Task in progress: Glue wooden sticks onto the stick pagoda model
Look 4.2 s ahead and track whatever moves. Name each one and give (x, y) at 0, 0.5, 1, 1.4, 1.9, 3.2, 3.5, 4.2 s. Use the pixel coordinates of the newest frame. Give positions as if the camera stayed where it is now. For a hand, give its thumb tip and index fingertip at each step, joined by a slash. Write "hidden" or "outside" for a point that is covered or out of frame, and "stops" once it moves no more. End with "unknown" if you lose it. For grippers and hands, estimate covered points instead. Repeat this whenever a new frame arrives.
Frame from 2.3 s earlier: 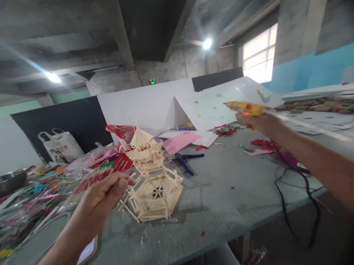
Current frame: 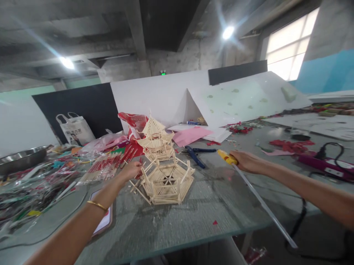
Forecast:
right hand: (232, 164)/(233, 162) (229, 163)/(229, 161) (230, 164)/(226, 160) (235, 165)/(230, 160) (199, 192)/(194, 192) (208, 172)/(205, 170) unknown

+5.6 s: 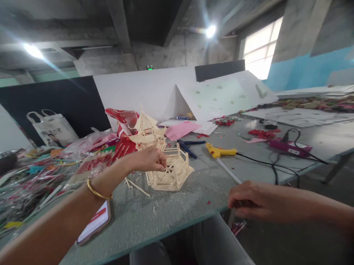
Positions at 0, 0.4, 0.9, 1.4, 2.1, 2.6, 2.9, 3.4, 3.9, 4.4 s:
left hand: (162, 170)/(165, 172) (162, 170)/(164, 172) (162, 171)/(165, 172) (161, 170)/(166, 172) (162, 168)/(165, 169) (142, 160)/(138, 161) (144, 155)/(143, 157) (150, 156)/(146, 159) (150, 158)/(148, 160) (148, 166)/(146, 167)
right hand: (239, 214)/(236, 216) (240, 216)/(238, 219) (219, 213)/(215, 216) (216, 216)/(215, 220) (210, 206)/(207, 208) (192, 191)/(186, 186) (189, 193)/(183, 186) (194, 184)/(192, 187) (198, 179)/(198, 182) (194, 177)/(193, 181)

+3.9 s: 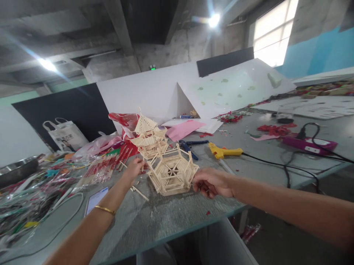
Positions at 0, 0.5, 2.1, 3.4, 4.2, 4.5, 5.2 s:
left hand: (147, 162)/(146, 164) (146, 170)/(144, 171) (170, 173)/(171, 177) (150, 173)/(149, 176) (128, 185)/(126, 190) (133, 183)/(129, 187) (139, 166)/(135, 171)
right hand: (195, 184)/(195, 188) (192, 182)/(190, 186) (228, 151)/(227, 152) (235, 152)/(233, 152) (226, 161)/(225, 159) (230, 166)/(228, 164) (250, 179)/(244, 177)

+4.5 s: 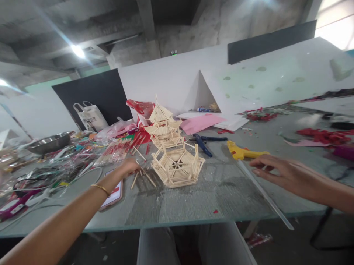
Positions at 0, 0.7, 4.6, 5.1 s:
blue-handled cutters: (204, 142) (204, 142) hidden (208, 130)
short wooden stick: hidden hidden (186, 135) (179, 167)
left hand: (143, 168)/(139, 172) (150, 153)/(146, 158) (190, 136)/(184, 142) unknown
right hand: (253, 171)/(249, 167) (279, 190)/(269, 186) unknown

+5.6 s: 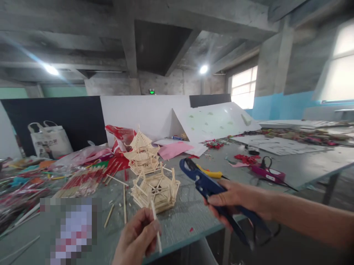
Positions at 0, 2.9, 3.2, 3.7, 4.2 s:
blue-handled cutters: (213, 191) (189, 155) (181, 159) (187, 162) (198, 159)
short wooden stick: (157, 227) (109, 205) (115, 191) (116, 197) hidden
left hand: (161, 219)/(156, 231) (117, 201)/(115, 208) (113, 195)/(112, 200) (111, 209)/(108, 215) (166, 185)/(167, 188)
right hand: (209, 199)/(210, 204) (181, 153)/(184, 158) (177, 158)/(178, 162) (182, 162)/(183, 165) (192, 160)/(192, 163)

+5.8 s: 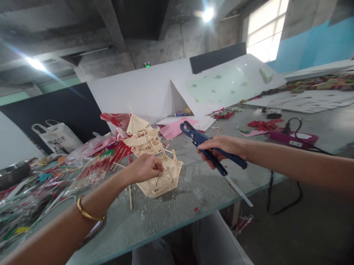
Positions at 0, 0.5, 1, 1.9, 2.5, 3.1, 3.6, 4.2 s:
blue-handled cutters: (207, 145) (210, 160) (194, 164) (191, 165) (190, 164) (191, 162) (189, 163) (187, 137)
left hand: (160, 174)/(162, 176) (165, 165)/(166, 167) (169, 163)/(167, 165) (166, 163)/(165, 167) (164, 163)/(164, 167) (163, 163)/(163, 166) (163, 163)/(163, 166) (162, 137)/(163, 140)
right hand: (199, 148)/(199, 153) (201, 164)/(209, 171) (199, 177)/(202, 174) (200, 176)/(203, 174) (199, 176)/(203, 174) (201, 175)/(204, 173) (200, 176)/(204, 173) (199, 146)/(202, 150)

